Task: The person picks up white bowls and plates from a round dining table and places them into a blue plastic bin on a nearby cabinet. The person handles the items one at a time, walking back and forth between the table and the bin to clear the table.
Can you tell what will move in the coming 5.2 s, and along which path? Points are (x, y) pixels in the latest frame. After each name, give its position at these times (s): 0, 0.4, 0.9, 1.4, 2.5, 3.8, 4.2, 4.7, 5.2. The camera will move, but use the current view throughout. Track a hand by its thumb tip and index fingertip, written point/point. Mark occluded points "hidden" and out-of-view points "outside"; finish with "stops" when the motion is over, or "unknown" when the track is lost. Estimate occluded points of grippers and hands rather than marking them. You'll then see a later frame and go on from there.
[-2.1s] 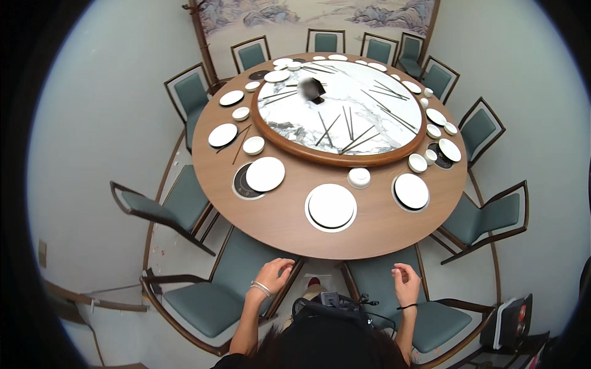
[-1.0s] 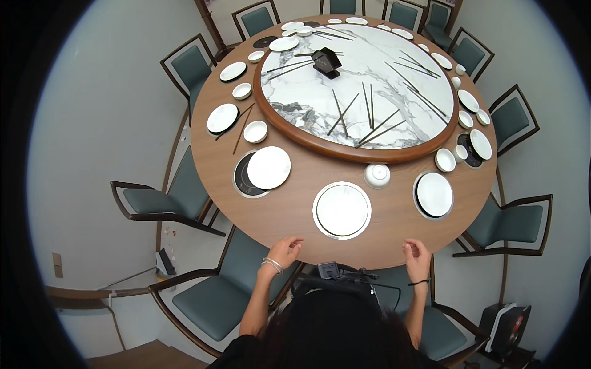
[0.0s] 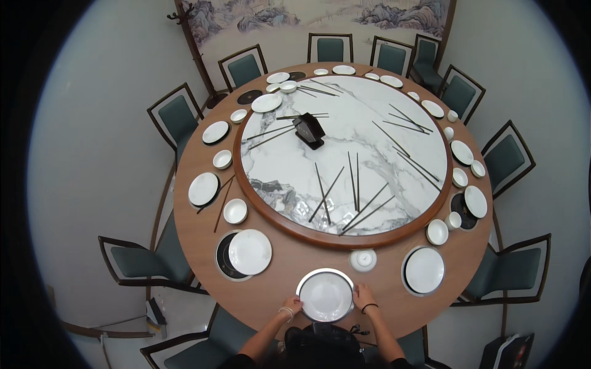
white plate: (326, 297) (326, 297) (327, 298) (329, 288) outside hidden hidden hidden hidden
left hand: (304, 302)/(302, 302) (304, 301)/(302, 303) (304, 301)/(301, 303) (303, 287)/(301, 287) outside unknown
right hand: (354, 292)/(357, 286) (350, 291)/(352, 289) (349, 291)/(351, 291) (357, 280)/(357, 279) outside unknown

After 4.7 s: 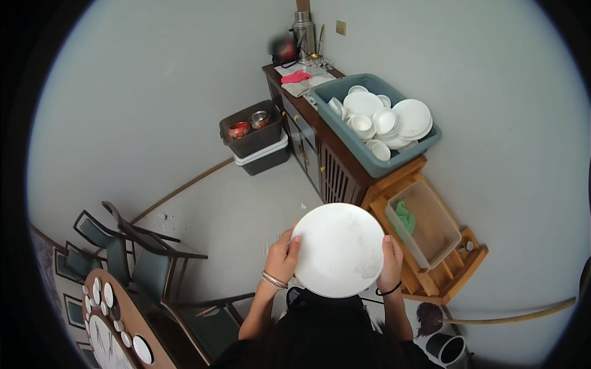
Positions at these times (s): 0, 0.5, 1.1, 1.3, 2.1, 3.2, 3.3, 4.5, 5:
white plate: (338, 250) (353, 187) (341, 138) (323, 122) (321, 107) (359, 90) (361, 91) (367, 120) (365, 110)
left hand: (299, 237)/(298, 233) (317, 176)/(315, 179) (313, 122)/(314, 129) (300, 107)/(301, 113) (306, 94)/(309, 99) (344, 81)/(345, 82) (346, 81)/(348, 83) (354, 110)/(352, 107) (354, 107)/(355, 100)
right hand: (389, 237)/(375, 243) (402, 177)/(389, 190) (383, 142)/(372, 148) (361, 128)/(352, 134) (347, 112)/(345, 120) (377, 99)/(380, 105) (379, 101)/(382, 107) (381, 132)/(386, 135) (377, 116)/(384, 116)

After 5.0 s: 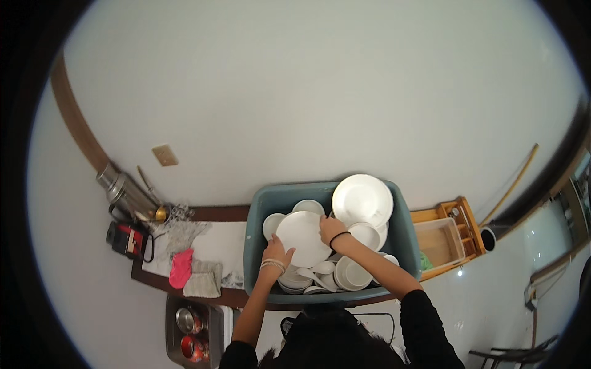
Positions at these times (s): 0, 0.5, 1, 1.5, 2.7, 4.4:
left hand: (293, 250)/(278, 237) (317, 277)/(315, 261) (383, 300)/(385, 296) (459, 349)/(459, 348) (529, 311)/(527, 313) unknown
right hand: (323, 232)/(326, 224) (396, 310)/(394, 305) outside outside outside unknown

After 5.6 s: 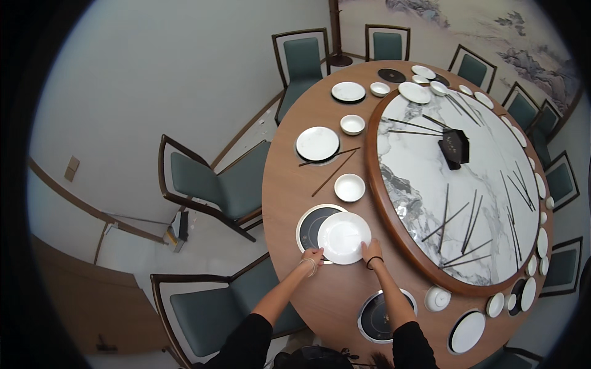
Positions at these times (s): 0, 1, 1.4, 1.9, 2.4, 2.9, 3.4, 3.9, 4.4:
white plate: (344, 238) (341, 248) (329, 321) outside outside hidden hidden hidden hidden
left hand: (322, 248)/(321, 253) (314, 251)/(315, 252) (290, 304)/(296, 300) outside/(282, 366) outside unknown
right hand: (362, 243)/(370, 241) (369, 248)/(373, 252) (369, 332)/(374, 330) outside outside unknown

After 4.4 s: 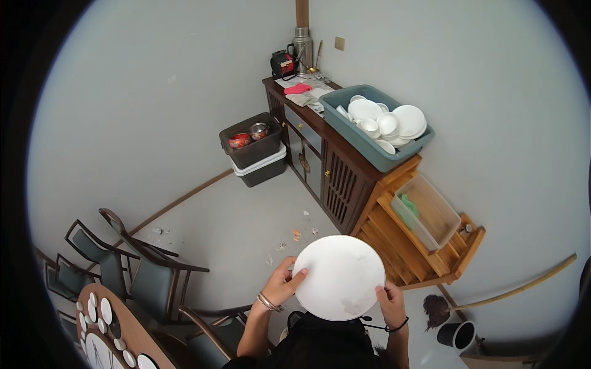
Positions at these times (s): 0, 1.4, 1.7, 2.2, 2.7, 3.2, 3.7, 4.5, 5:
white plate: (339, 278) (346, 146) (349, 128) (351, 106) (364, 115) (367, 123) (368, 123) (368, 123) (368, 111)
left hand: (307, 268)/(307, 263) (323, 134)/(321, 135) (329, 115)/(330, 117) (334, 98)/(334, 97) (347, 107)/(343, 108) (353, 116)/(349, 115) (355, 117)/(350, 116) (354, 118)/(351, 116) (362, 109)/(365, 104)
right hand: (376, 287)/(370, 283) (371, 155)/(368, 156) (371, 138)/(369, 139) (369, 116)/(374, 115) (381, 119)/(386, 121) (385, 126)/(386, 129) (384, 126)/(386, 128) (380, 128)/(382, 131) (380, 114)/(380, 114)

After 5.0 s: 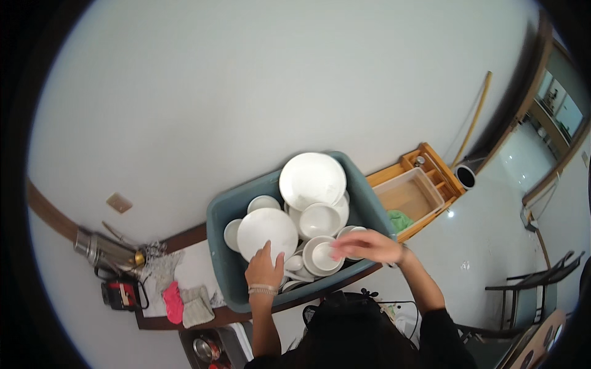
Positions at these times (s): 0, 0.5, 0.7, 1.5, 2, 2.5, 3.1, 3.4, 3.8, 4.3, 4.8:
left hand: (282, 256)/(267, 242) (393, 281)/(392, 268) (436, 268)/(434, 262) (508, 257)/(505, 256) (519, 232)/(514, 232) (530, 235)/(526, 233) (551, 274)/(549, 271) (555, 291)/(554, 289) (556, 306)/(555, 306) unknown
right hand: (347, 248)/(336, 244) (489, 305)/(491, 301) (494, 318)/(496, 314) (511, 320)/(511, 318) (533, 311)/(533, 311) (539, 322)/(540, 322) (528, 346)/(529, 346) (530, 346)/(531, 346) (537, 344)/(536, 345) unknown

